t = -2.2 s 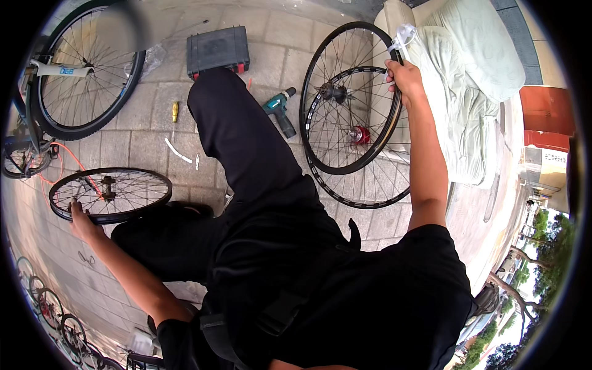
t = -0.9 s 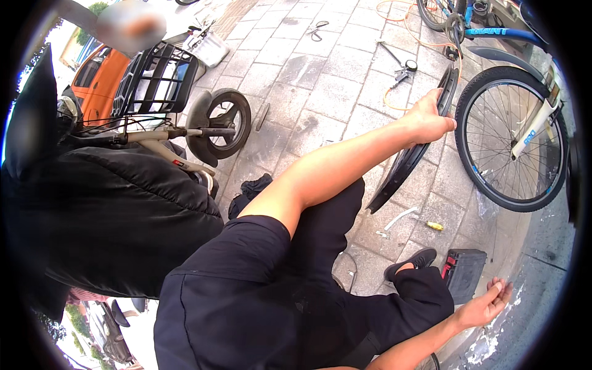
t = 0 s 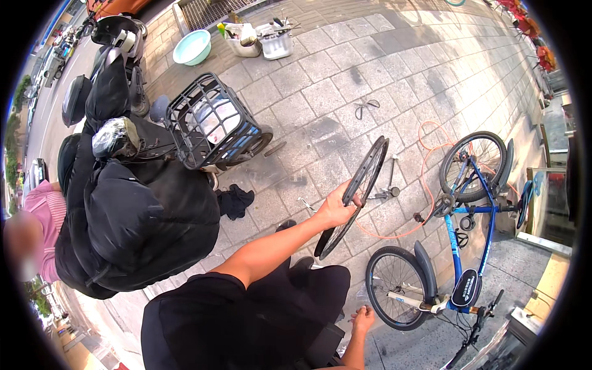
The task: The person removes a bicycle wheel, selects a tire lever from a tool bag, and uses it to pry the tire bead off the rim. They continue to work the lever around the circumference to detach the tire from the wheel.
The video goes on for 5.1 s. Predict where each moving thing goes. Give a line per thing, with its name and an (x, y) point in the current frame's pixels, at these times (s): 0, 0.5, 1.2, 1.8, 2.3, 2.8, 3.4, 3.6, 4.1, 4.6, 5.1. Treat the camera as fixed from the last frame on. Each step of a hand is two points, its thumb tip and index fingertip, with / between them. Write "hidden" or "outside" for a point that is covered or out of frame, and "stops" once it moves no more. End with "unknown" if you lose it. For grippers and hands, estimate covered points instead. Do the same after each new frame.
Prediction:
black bicycle wheel with bare rim and rusty hub: (353, 196) (286, 75) (241, 55) (237, 66) (236, 65) (237, 67) (243, 69) (244, 71) (271, 81) (370, 148) (389, 172)
white plastic tool caddy: (276, 43) (276, 43) (276, 43) (276, 43) (282, 42) (298, 40) (299, 39) (297, 42) (293, 34) (274, 69) (267, 198)
blue electric rotary tool: hidden hidden (268, 30) (268, 30) (268, 39) (289, 48) (291, 49) (292, 52) (296, 47) (289, 75) (288, 203)
left hand: (350, 207)/(360, 188) (284, 77)/(277, 69) (239, 61)/(234, 59) (239, 70)/(226, 74) (242, 69)/(229, 72) (244, 70)/(232, 74) (252, 73)/(239, 76) (256, 74)/(243, 78) (310, 81)/(293, 85) (389, 129)/(384, 147) (405, 154)/(409, 170)
right hand: (363, 307)/(364, 306) (418, 205)/(414, 211) (354, 25)/(358, 31) (269, 31)/(269, 30) (288, 37)/(284, 38) (310, 33)/(309, 36) (308, 33)/(315, 30) (303, 36)/(306, 36) (297, 27)/(298, 27) (279, 59)/(273, 58) (267, 189)/(257, 193)

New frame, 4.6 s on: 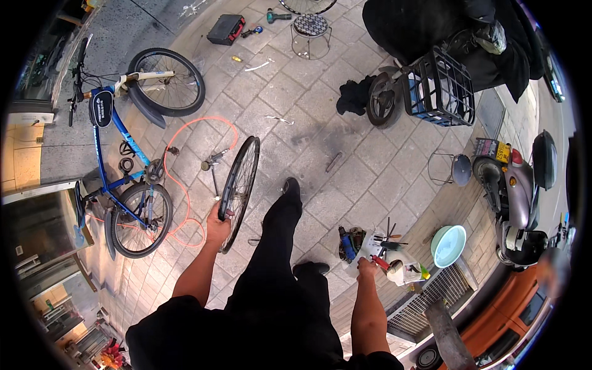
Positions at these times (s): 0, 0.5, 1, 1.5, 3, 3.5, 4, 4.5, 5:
black bicycle wheel with bare rim and rusty hub: (240, 193) (213, 178) (239, 153) (258, 121) (256, 78) (242, 77) stops
white plastic tool caddy: (364, 246) (327, 110) (264, 31) (218, 47) (217, 66) stops
blue electric rotary tool: (346, 244) (304, 111) (251, 41) (214, 53) (228, 52) (228, 66) (227, 62) stops
left hand: (226, 219)/(225, 200) (203, 201)/(195, 187) (251, 175)/(241, 173) (275, 126)/(266, 139) (261, 81)/(257, 93) (250, 74)/(245, 89) stops
right hand: (361, 257)/(367, 257) (329, 117)/(338, 110) (265, 28)/(268, 23) (219, 39)/(220, 40) (284, 58)/(284, 59) (236, 72)/(229, 81) (234, 67)/(233, 73) (240, 63)/(240, 69) (240, 62)/(240, 67)

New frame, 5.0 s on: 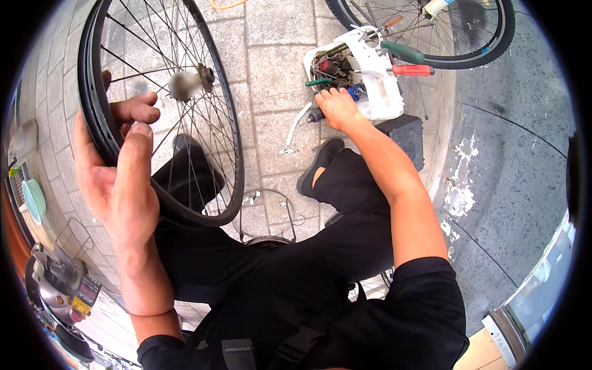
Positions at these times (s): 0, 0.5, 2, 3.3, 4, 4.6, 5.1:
black bicycle wheel with bare rim and rusty hub: (168, 97) (172, 87) (174, 90) (170, 63) (116, 62) (113, 60) (146, 136)
blue electric rotary tool: (337, 104) (334, 111) (349, 130) (346, 124) stops
green-handled pliers: (320, 83) (313, 94) (339, 115) hidden hidden hidden (339, 114)
left hand: (135, 129)/(115, 79) (133, 132)/(111, 81) (128, 132)/(106, 84) (133, 150)/(102, 96) (147, 138)/(108, 87) (150, 133)/(119, 78) (110, 131)/(104, 101)
right hand: (331, 110)/(324, 104) (326, 125)/(319, 116) (344, 140)/(342, 132) (339, 89)/(337, 89) (344, 85)/(347, 89) (343, 75)/(345, 83) (297, 105)/(297, 113)

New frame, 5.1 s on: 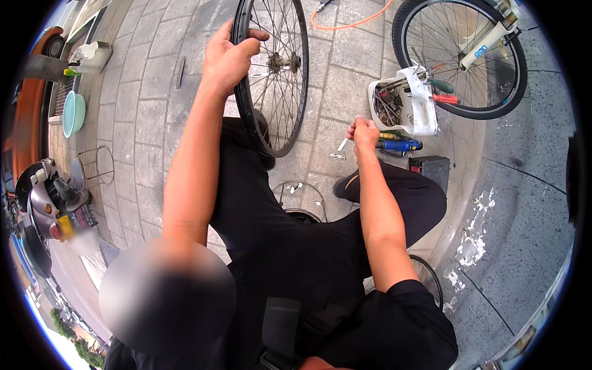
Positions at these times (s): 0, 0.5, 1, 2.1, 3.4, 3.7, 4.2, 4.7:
black bicycle wheel with bare rim and rusty hub: (273, 67) (259, 82) (261, 89) (241, 109) (236, 112) (237, 111) (253, 107) (253, 107)
small red spoke wrench: (354, 127) (315, 144) (294, 126) (254, 173) hidden hidden hidden hidden
left hand: (253, 48)/(255, 31) (245, 71)/(246, 57) (261, 84)/(255, 54) (190, 131)/(186, 115) (178, 123)/(178, 123) (182, 122)/(182, 123) (196, 128)/(194, 128) (194, 128)/(193, 126)
right hand: (359, 115)/(357, 122) (322, 137)/(315, 144) (299, 119)/(294, 126) (257, 177)/(263, 177) (272, 195)/(279, 194) (275, 202)/(280, 199) stops

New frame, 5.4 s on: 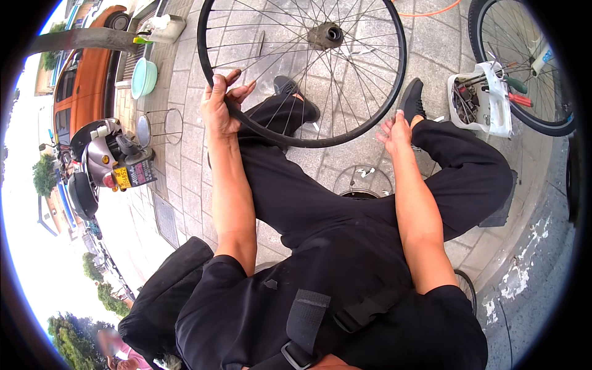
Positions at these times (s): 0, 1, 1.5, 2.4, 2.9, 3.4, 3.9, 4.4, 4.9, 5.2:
black bicycle wheel with bare rim and rusty hub: (303, 51) (283, 63) (321, 96) (312, 73) (310, 71) (310, 73) (307, 77) (306, 77) (304, 83) (304, 86)
small red spoke wrench: hidden (405, 111) (332, 122) (265, 79) (266, 76) (275, 77) (279, 78) (285, 75) (288, 74) hidden
left hand: (214, 78)/(225, 78) (208, 84)/(221, 82) (277, 54)/(277, 63) (266, 100)/(259, 72) (269, 98)/(261, 73) (274, 99)/(266, 70) (281, 96)/(271, 67) (283, 89)/(276, 69) (279, 75)/(274, 80) (284, 80)/(276, 81)
right hand: (401, 111)/(392, 115) (409, 96)/(402, 106) (331, 128)/(333, 122) (268, 84)/(272, 77) (265, 82)/(270, 67) (273, 83)/(274, 68) (280, 78)/(278, 74) (284, 77)/(279, 68) (293, 81)/(283, 65) (292, 82)/(291, 78)

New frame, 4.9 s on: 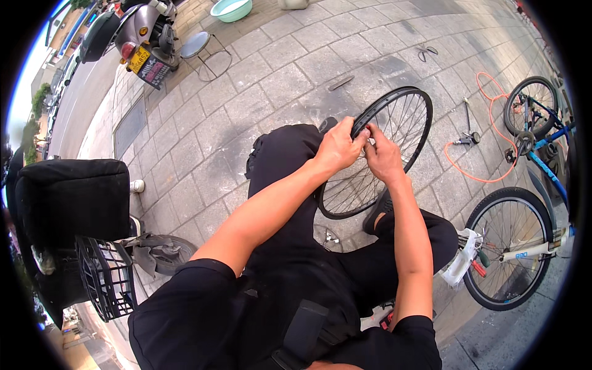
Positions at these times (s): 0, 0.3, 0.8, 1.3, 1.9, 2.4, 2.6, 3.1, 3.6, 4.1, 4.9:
black bicycle wheel with bare rim and rusty hub: (375, 153) (374, 155) (376, 152) (376, 150) (373, 147) (381, 146) (383, 146) (388, 150) (389, 150) (387, 149) (381, 148)
left hand: (367, 132)/(358, 129) (367, 138)/(360, 133) (371, 131)/(357, 130) (366, 134)/(357, 130) (362, 126)/(345, 129) (364, 130)/(347, 126) (366, 126)/(346, 127) (366, 130)/(349, 127) (366, 138)/(353, 132) (364, 132)/(349, 130) (358, 132)/(342, 133)
right hand: (366, 143)/(371, 126) (366, 143)/(365, 138) (368, 134)/(369, 128) (368, 141)/(363, 135) (362, 134)/(363, 129) (356, 138)/(357, 134) (356, 135)/(361, 130) (359, 135)/(362, 127) (359, 146)/(362, 138) (357, 144)/(358, 137) (359, 144)/(352, 144)

